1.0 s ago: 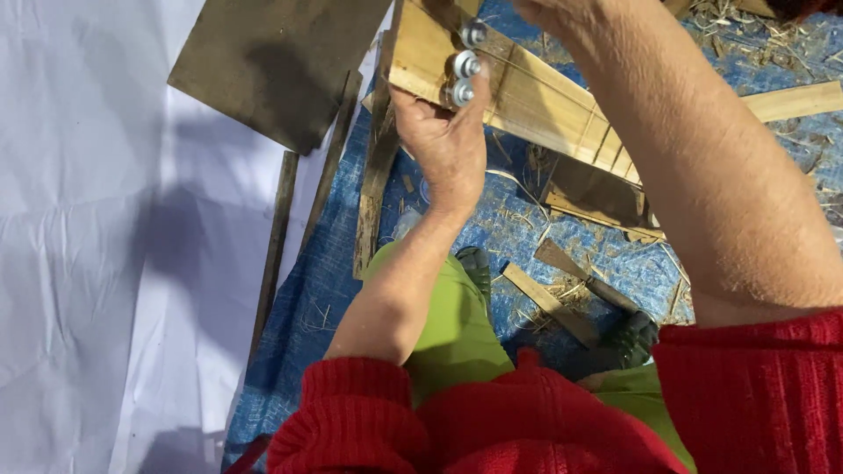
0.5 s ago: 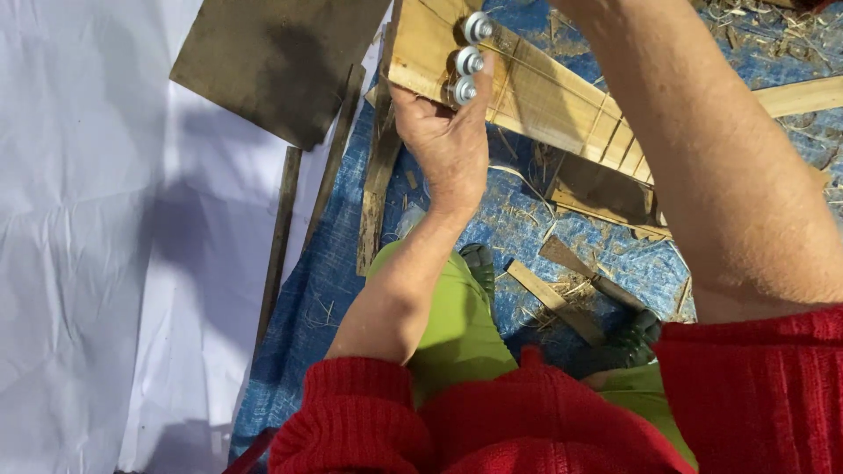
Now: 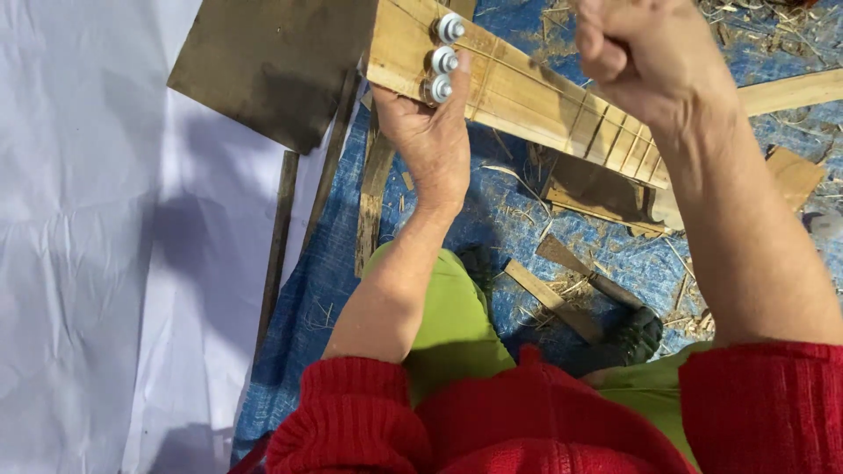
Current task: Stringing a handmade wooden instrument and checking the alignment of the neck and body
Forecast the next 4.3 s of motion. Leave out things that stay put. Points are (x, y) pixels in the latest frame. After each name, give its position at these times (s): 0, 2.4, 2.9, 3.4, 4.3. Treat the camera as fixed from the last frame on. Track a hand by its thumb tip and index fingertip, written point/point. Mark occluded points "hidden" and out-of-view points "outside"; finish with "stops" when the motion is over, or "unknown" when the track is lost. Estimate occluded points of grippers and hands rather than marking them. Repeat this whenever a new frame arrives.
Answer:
handmade wooden guitar: (553, 112) (539, 111) (551, 114) (550, 103) (588, 108)
left hand: (465, 65)/(397, 33) (480, 75)/(418, 46) (480, 71)/(419, 44) (468, 62)/(401, 32) (457, 49)/(399, 33)

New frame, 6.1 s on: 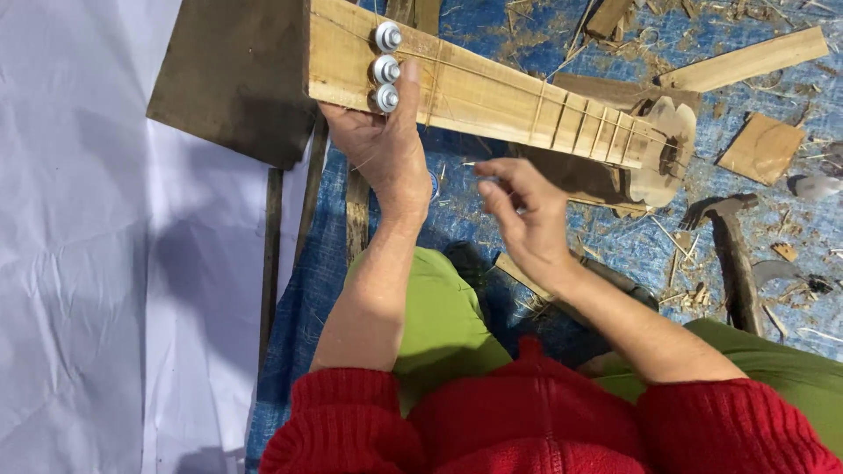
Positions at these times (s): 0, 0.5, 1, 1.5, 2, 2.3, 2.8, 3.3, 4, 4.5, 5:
handmade wooden guitar: (514, 108) (523, 110) (526, 113) (537, 112) (529, 102) (504, 99) (491, 117) (488, 130) (490, 124) (488, 117) (484, 122)
thin clear instrument string: (445, 134) (460, 134) (501, 87) (504, 95) (488, 101) (483, 99) (473, 103) (471, 117) (476, 121) (484, 124) (482, 130)
left hand: (409, 69)/(344, 48) (405, 72)/(334, 50) (420, 79)/(340, 47) (405, 74)/(331, 52) (378, 46)/(319, 20) (358, 45)/(328, 29) (349, 67)/(323, 62) (349, 88)/(329, 87) (353, 96)/(324, 91) (356, 99)/(323, 87) (347, 103)/(323, 98)
right hand: (484, 180)/(477, 167) (509, 169)/(502, 171) (589, 87)/(586, 107) (619, 123)/(610, 132) (627, 144)/(628, 144) (613, 135)/(615, 136) (593, 127)/(592, 128) (590, 131)/(591, 134) (599, 133)/(600, 139) (611, 138)/(612, 148) (611, 147)/(614, 154)

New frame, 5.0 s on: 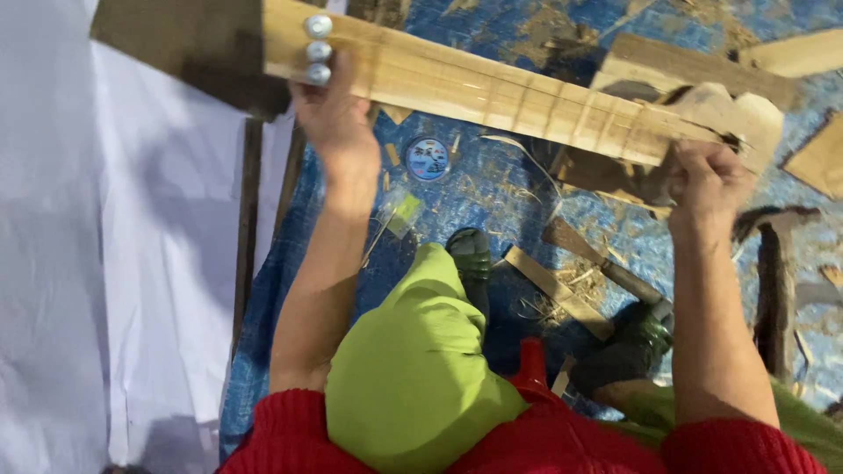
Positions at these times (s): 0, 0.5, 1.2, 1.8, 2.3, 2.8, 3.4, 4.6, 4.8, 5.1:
handmade wooden guitar: (533, 104) (540, 113) (521, 121) stops
thin clear instrument string: (516, 104) (512, 116) (542, 126) (549, 132) (548, 132) (542, 133) (547, 133) (577, 133) (555, 134) (556, 133)
left hand: (345, 58)/(311, 47) (353, 66)/(319, 44) (340, 65)/(313, 41) (349, 68)/(319, 39) (349, 68)/(327, 46) (351, 69)/(322, 46) (361, 70)/(339, 45) (356, 69)/(339, 48) (351, 69)/(333, 49) (361, 69)/(347, 53)
right hand: (683, 146)/(686, 156) (688, 152)/(688, 160) (735, 173)/(732, 177) (743, 179)/(738, 181) (764, 182)/(760, 184) (764, 183)/(759, 185) (769, 185)/(765, 187) (822, 186)/(773, 186) (770, 188)/(764, 189) (769, 186)/(764, 191)

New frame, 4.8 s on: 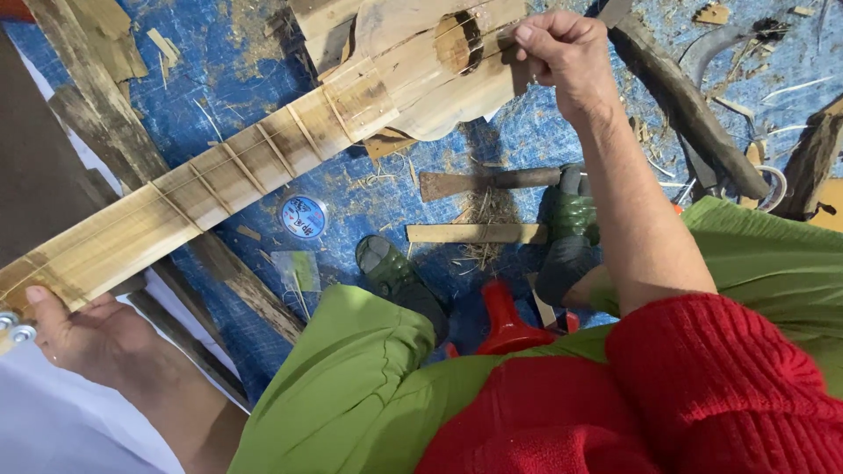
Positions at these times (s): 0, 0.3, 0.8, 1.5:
left hand: (36, 289)/(15, 278) (36, 288)/(23, 276) (38, 287)/(12, 278) (25, 283)/(11, 295)
right hand: (518, 32)/(516, 36) (517, 30)/(517, 39) (505, 42)/(507, 34) (497, 49)/(511, 56)

